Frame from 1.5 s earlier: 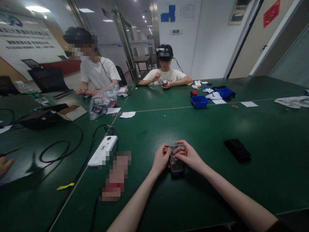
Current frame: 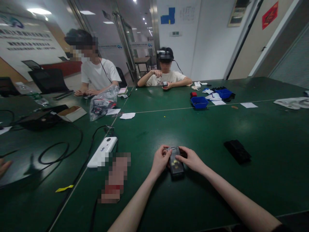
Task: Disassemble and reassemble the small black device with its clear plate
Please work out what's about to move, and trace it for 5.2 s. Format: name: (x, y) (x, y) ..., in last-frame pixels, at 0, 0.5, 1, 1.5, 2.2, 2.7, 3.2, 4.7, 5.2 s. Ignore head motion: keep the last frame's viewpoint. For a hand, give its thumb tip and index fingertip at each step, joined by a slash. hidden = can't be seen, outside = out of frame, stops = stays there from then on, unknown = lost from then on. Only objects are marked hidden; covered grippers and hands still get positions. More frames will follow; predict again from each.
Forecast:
small black device: (176, 163) (176, 163) (176, 158) (212, 127) (214, 128) (218, 131) stops
small black device: (237, 151) (237, 151) (237, 151) (237, 151) (237, 151) (233, 147) (211, 142) (177, 166) (176, 165)
clear plastic plate: hidden hidden hidden hidden hidden hidden hidden (222, 148) (193, 151)
right hand: (175, 157)/(174, 150) (176, 156)/(173, 150) (176, 156)/(175, 140) (212, 130)/(208, 122) (214, 133)/(209, 124) (229, 145)/(233, 136) (211, 134)/(207, 129) (220, 150)/(220, 144) (190, 145)/(186, 139)

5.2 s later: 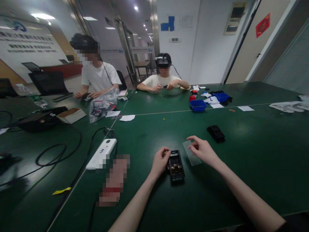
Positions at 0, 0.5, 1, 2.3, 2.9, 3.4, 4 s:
small black device: (176, 166) (176, 168) (176, 168) (176, 165) (215, 150) (231, 148) hidden
clear plastic plate: (192, 153) (176, 159) (176, 161) (177, 163) (210, 148) hidden hidden
right hand: (189, 147)/(185, 141) (176, 158)/(176, 146) (176, 161)/(176, 148) (177, 161)/(174, 152) (214, 153)/(213, 140) (231, 155)/(225, 142) (214, 134)/(219, 129)

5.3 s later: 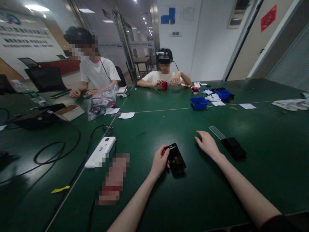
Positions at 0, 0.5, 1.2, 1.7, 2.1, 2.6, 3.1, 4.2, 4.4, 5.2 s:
clear plastic plate: (217, 132) (213, 133) (193, 143) (187, 146) (176, 154) (176, 156) stops
right hand: (195, 137)/(194, 133) (201, 135)/(203, 130) (193, 142)/(187, 137) (185, 143)/(183, 134) (175, 150)/(177, 142) (174, 152)/(176, 143) (175, 153)/(174, 145) (177, 153)/(175, 144) (177, 152)/(174, 148) (177, 150)/(173, 149)

